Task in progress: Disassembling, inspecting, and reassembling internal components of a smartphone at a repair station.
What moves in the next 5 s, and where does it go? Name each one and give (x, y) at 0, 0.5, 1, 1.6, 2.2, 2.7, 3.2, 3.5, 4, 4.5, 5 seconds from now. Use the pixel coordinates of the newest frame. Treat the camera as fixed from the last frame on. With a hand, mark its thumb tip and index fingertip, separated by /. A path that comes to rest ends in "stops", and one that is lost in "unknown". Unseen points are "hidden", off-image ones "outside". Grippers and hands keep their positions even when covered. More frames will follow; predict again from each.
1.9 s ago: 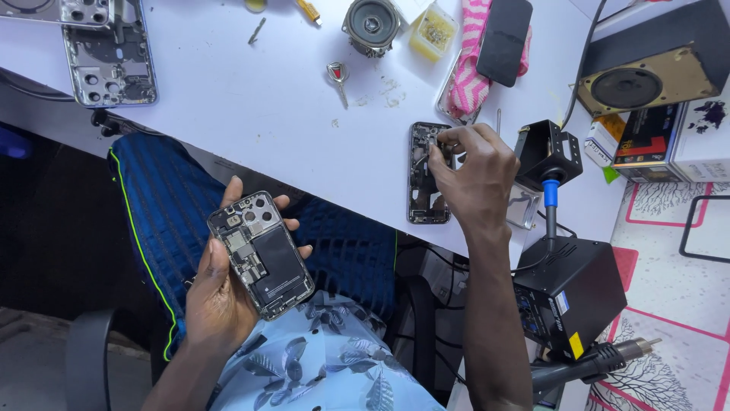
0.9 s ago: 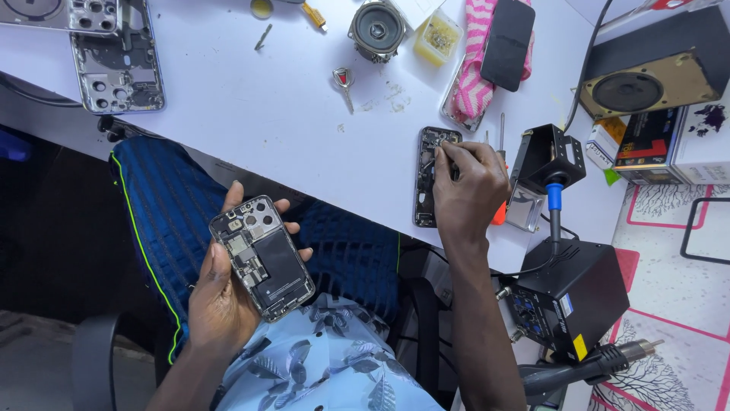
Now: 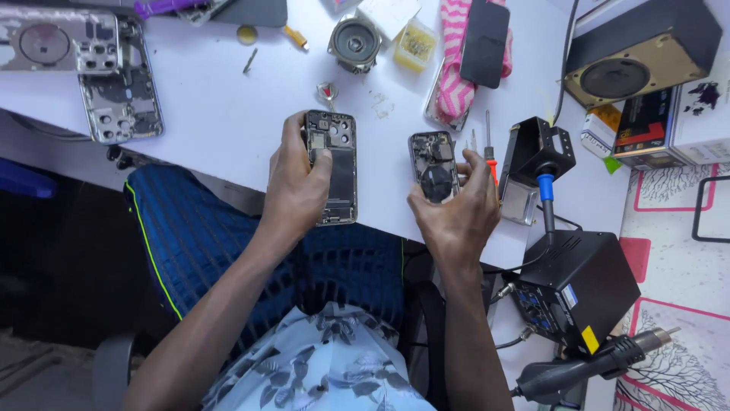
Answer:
open phone chassis with battery: (332, 168) (340, 152) (333, 158) stops
dark phone housing with black charging coil: (436, 175) (428, 222) (416, 243) (387, 255) (376, 260) (388, 257) (393, 257) stops
triple-lens camera module: (441, 147) (423, 190) (403, 213) (367, 233) (367, 239) (382, 228) (383, 225) (381, 225) (380, 226) (382, 230) (386, 240)
left hand: (321, 153)/(311, 111) (326, 138)/(308, 81) (327, 142)/(307, 90) (354, 255)/(361, 209) (352, 263)/(360, 218) (359, 254)/(362, 209) (360, 252)/(363, 208) (359, 253)/(364, 209) (360, 256)/(364, 211) (363, 263)/(367, 214) (363, 269)/(369, 215)
right hand: (421, 190)/(466, 149) (420, 247)/(458, 202) (407, 270)/(442, 215) (375, 271)/(389, 242) (380, 249)/(377, 244) (386, 222)/(388, 221) (389, 218)/(393, 215) (389, 215)/(392, 213) (387, 218)/(388, 214) (390, 227)/(392, 218) (398, 235)/(399, 239)

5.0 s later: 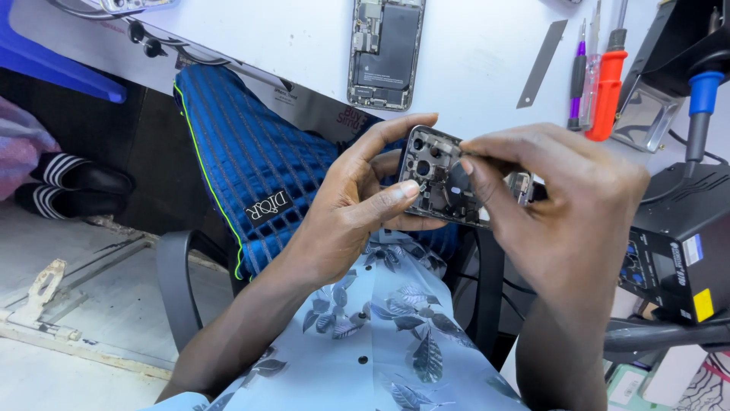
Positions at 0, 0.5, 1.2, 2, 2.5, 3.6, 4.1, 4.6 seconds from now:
triple-lens camera module: (447, 152) (433, 149) (436, 153) (429, 156) (441, 157) (446, 158) (446, 155) (519, 126)
left hand: (411, 186)/(427, 117) (408, 184)/(423, 120) (417, 176)/(432, 125) (419, 167)/(435, 132) (412, 160)/(449, 128) (417, 157)/(455, 129) (417, 154)/(456, 126) (406, 136)/(442, 110)
right hand: (464, 146)/(466, 152) (445, 172)/(441, 166) (445, 178)/(435, 170) (437, 186)/(431, 178) (447, 185)/(442, 174) (454, 186)/(446, 177) (457, 184)/(451, 175) (548, 145)/(555, 137)

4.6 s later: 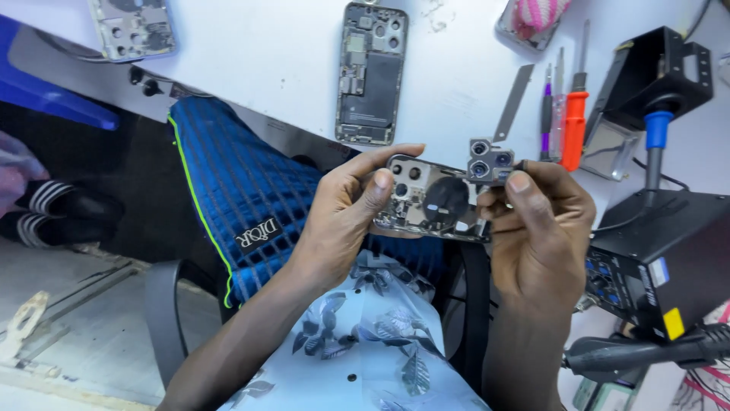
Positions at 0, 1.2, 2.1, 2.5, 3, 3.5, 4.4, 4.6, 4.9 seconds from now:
dark phone housing with black charging coil: (433, 199) (462, 166) (468, 128) stops
triple-lens camera module: (490, 162) (525, 165) (544, 160) (537, 136) (518, 130) (432, 43) (389, 28) stops
left hand: (386, 175)/(420, 147) (416, 147)/(433, 126) (411, 130)/(422, 83) (347, 152)/(299, 124) (346, 134)/(331, 114) (363, 146)/(340, 107) (363, 151)/(360, 121) stops
right hand: (517, 179)/(523, 171) (549, 180)/(551, 172) (565, 179)/(573, 171) (559, 152)/(560, 149) (539, 143)/(540, 135) (445, 45)/(446, 38) (405, 31)/(393, 31) (393, 41)/(379, 42) (383, 35)/(379, 36)

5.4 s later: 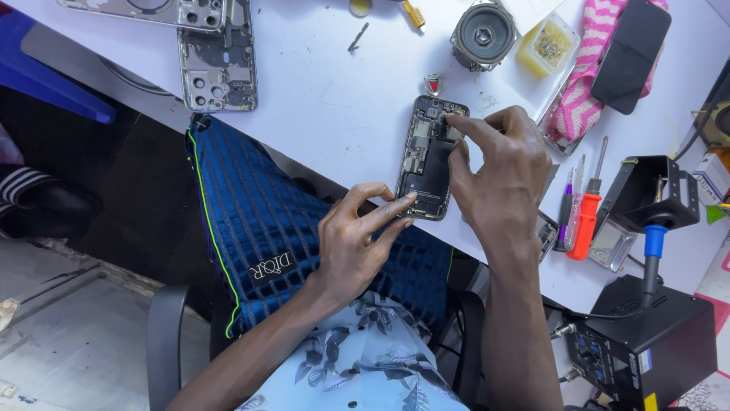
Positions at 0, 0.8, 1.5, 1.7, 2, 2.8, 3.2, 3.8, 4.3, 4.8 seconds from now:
dark phone housing with black charging coil: (546, 232) (546, 232) (549, 235) (483, 288) (394, 304) (343, 342) (279, 290) (257, 277) (275, 323) (301, 314)
white phone back housing: (143, 9) (143, 9) (143, 9) (143, 9) (143, 9) (143, 9) (143, 9) outside (385, 288) (365, 287)
left hand: (407, 218)/(415, 196) (407, 221)/(414, 199) (409, 238)/(396, 196) (446, 331)/(431, 223) (366, 262)/(396, 232) (327, 306)/(355, 255) (267, 241)/(307, 242) (238, 230)/(286, 233) (267, 278)/(313, 264) (328, 296)/(318, 262)
right hand: (466, 140)/(451, 120) (494, 167)/(475, 135) (504, 250)/(552, 211) (433, 295)/(474, 243) (410, 239)/(437, 205) (428, 121)/(435, 122) (205, 59)/outside outside (389, 308)/(408, 282) (379, 308)/(384, 274)

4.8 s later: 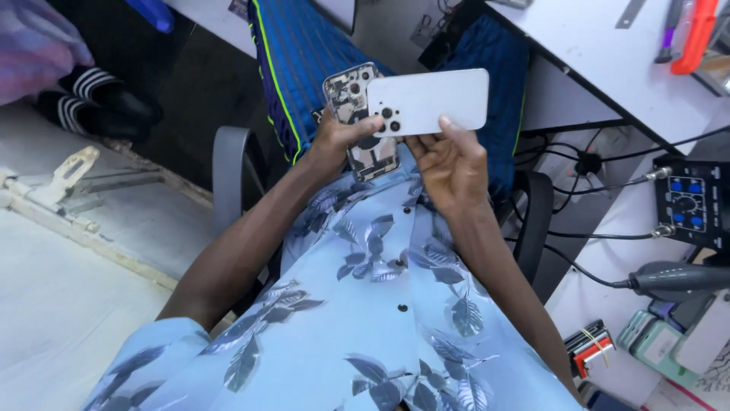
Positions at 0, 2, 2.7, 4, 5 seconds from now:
dark phone housing with black charging coil: (360, 126) hidden outside stops
triple-lens camera module: outside outside outside (463, 8) (440, 3)
white phone back housing: (428, 103) (461, 37) (381, 19) (424, 65) (426, 59)
right hand: (443, 120)/(448, 93) (496, 86)/(506, 48) outside outside (422, 53)/(432, 31)

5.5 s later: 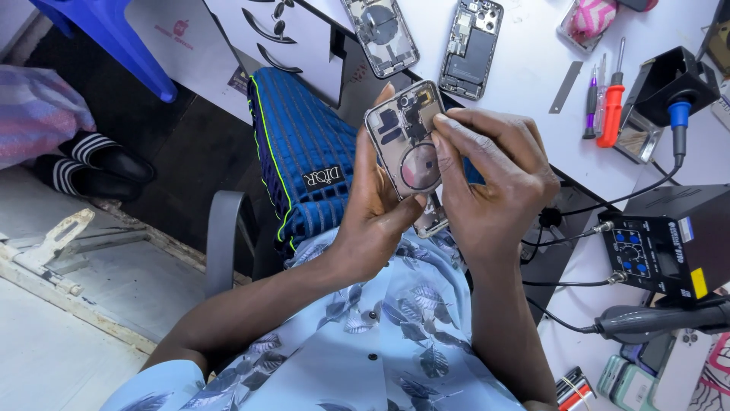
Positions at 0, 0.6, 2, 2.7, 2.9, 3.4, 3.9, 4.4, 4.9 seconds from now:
triple-lens camera module: (424, 110) (430, 116) (446, 125) (434, 117) (434, 116) (446, 121) (457, 123) stops
white phone back housing: (413, 158) (419, 164) (430, 173) (427, 168) (431, 170) (441, 174) (441, 171) (442, 173) (443, 178)
left hand: (430, 194)/(387, 95) (431, 197)/(390, 97) (446, 207)/(406, 105) (442, 211)/(400, 99) (443, 210)/(401, 98) (436, 206)/(428, 115) (425, 207)/(432, 124) (430, 208)/(438, 126) (449, 217)/(434, 122)
right hand: (439, 124)/(438, 115) (441, 140)/(449, 127) (437, 148)/(453, 135) (438, 150)/(441, 125) (443, 149)/(441, 120) (463, 143)/(453, 122) (493, 146)/(471, 131) (463, 159)/(468, 132) (458, 144)/(460, 133)

